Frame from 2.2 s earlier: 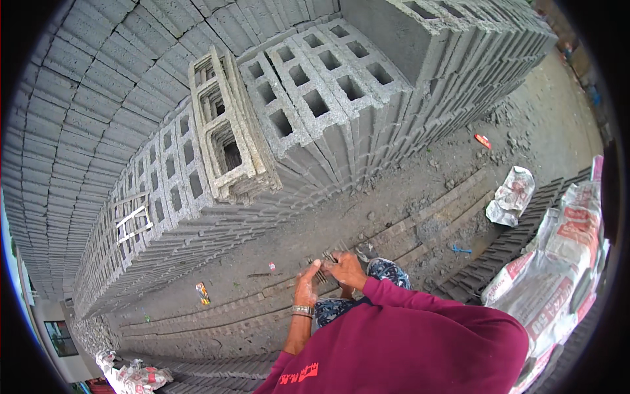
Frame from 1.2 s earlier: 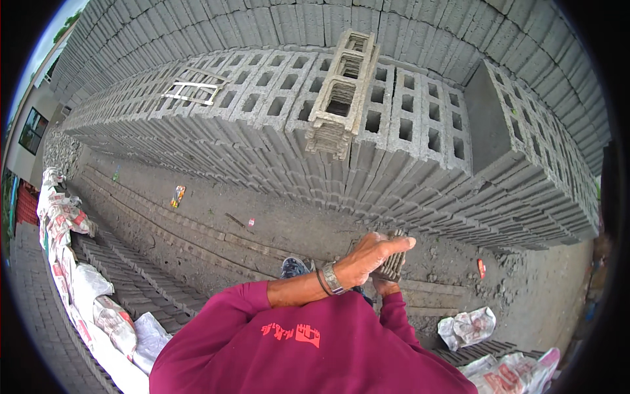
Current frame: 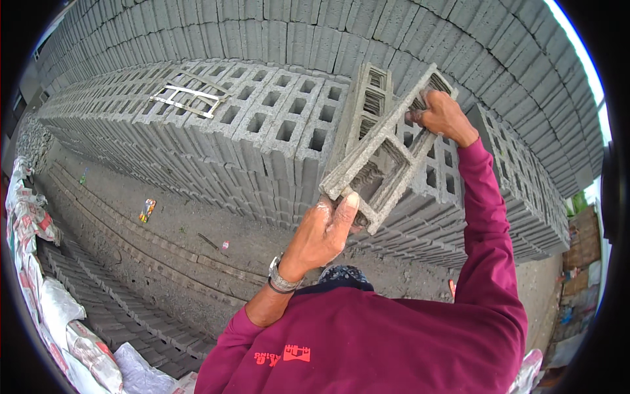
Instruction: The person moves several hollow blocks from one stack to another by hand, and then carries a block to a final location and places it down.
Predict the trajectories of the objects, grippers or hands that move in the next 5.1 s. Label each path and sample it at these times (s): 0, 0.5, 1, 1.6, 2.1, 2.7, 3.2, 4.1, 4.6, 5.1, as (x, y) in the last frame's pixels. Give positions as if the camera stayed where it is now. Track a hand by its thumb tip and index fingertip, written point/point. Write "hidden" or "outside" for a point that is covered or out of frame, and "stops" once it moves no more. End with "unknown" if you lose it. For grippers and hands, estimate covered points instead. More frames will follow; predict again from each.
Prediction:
tall stack of thin hollow-block frames: (364, 106) (364, 106) (364, 106) (374, 130) (366, 116) (362, 114) (357, 119) (368, 129) (373, 118) (336, 163)
small bunch of thin hollow-block frames: (389, 148) (363, 118) (356, 119) (362, 109) (369, 106) hidden hidden hidden hidden hidden
left hand: (358, 202)/(354, 208) (361, 155)/(355, 180) (359, 157)/(319, 138) (337, 89)/(338, 101) (360, 99)/(341, 97) (373, 63)/(378, 75) (325, 69)/(323, 81) (317, 167)/(317, 175) (318, 163)/(322, 177) (250, 218)/(275, 210)
right hand: (413, 118)/(434, 115) (365, 84)/(378, 78) (383, 64)/(380, 60) (401, 119)/(397, 103) (396, 117)/(398, 106) (399, 89)/(399, 88) (423, 90)/(403, 90) (364, 62)/(357, 83) (361, 73)/(355, 88) (334, 115)/(328, 128)

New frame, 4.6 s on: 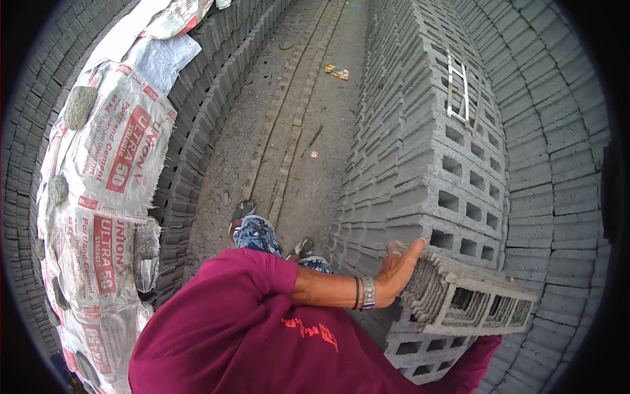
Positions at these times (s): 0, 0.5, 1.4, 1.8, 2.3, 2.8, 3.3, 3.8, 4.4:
tall stack of thin hollow-block frames: (468, 297) (421, 261) (309, 70) (324, 17) outside outside outside outside outside
left hand: (419, 240)/(399, 247) (350, 161)/(361, 192) (253, 38)/(258, 46) (273, 2)/(281, 8) outside outside outside outside outside
right hand: (512, 275)/(495, 271) (470, 251)/(455, 247) (376, 80)/(372, 82) (371, 21)/(367, 22) outside outside outside outside outside

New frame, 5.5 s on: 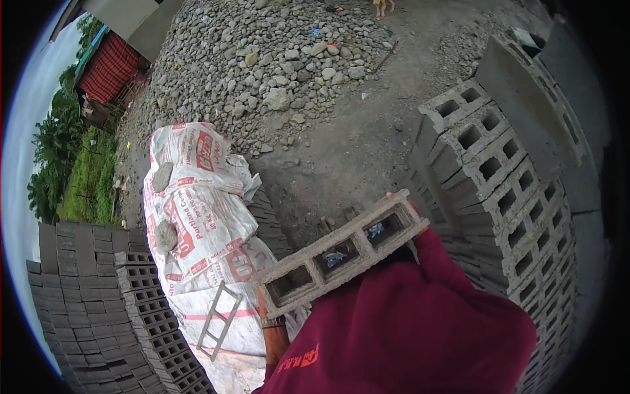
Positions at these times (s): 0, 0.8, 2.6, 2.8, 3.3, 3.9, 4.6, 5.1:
tall stack of thin hollow-block frames: (345, 252) (341, 90) outside outside outside outside outside outside
right hand: (392, 200)/(384, 194) (394, 73)/(390, 80) outside outside outside unknown

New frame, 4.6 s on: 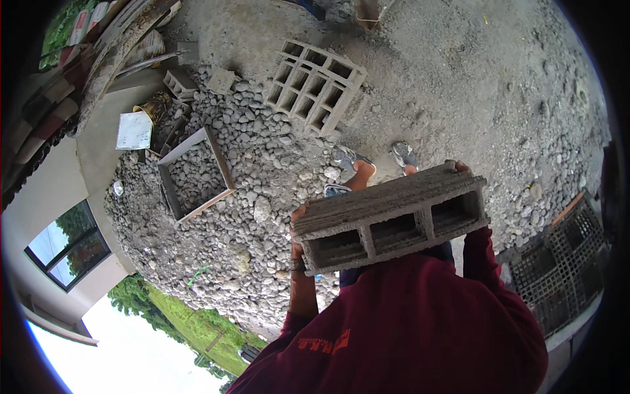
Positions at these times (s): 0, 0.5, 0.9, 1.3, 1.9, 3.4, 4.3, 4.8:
tall stack of thin hollow-block frames: (390, 219) (329, 173) (300, 140) (298, 135) (290, 130) (295, 118) stops
left hand: (299, 206)/(313, 199) (265, 136)/(278, 135) (260, 94)/(271, 95) (263, 86)/(273, 87) (247, 94)/(266, 85) (249, 108)/(249, 104) (287, 46)/(274, 47) (288, 68)/(292, 54)
right hand: (462, 166)/(449, 168) (401, 155)/(393, 155) (369, 138)/(361, 134) (361, 133)/(360, 133) (357, 130)/(354, 129) (326, 141)/(331, 141) (358, 80)/(364, 91) (335, 85)/(341, 75)

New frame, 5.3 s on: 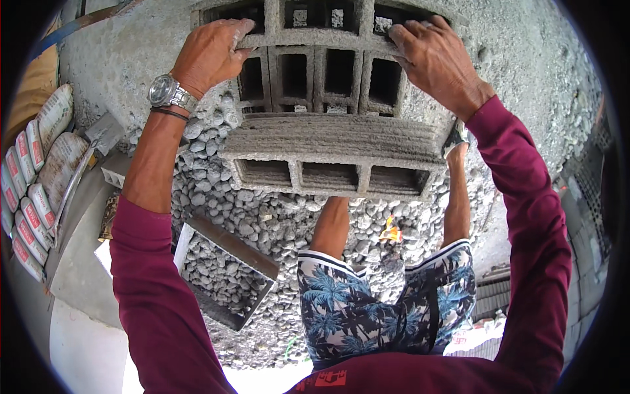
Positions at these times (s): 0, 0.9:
left hand: (247, 50)/(248, 24) (262, 52)/(241, 28)
right hand: (411, 49)/(398, 32) (403, 38)/(396, 38)

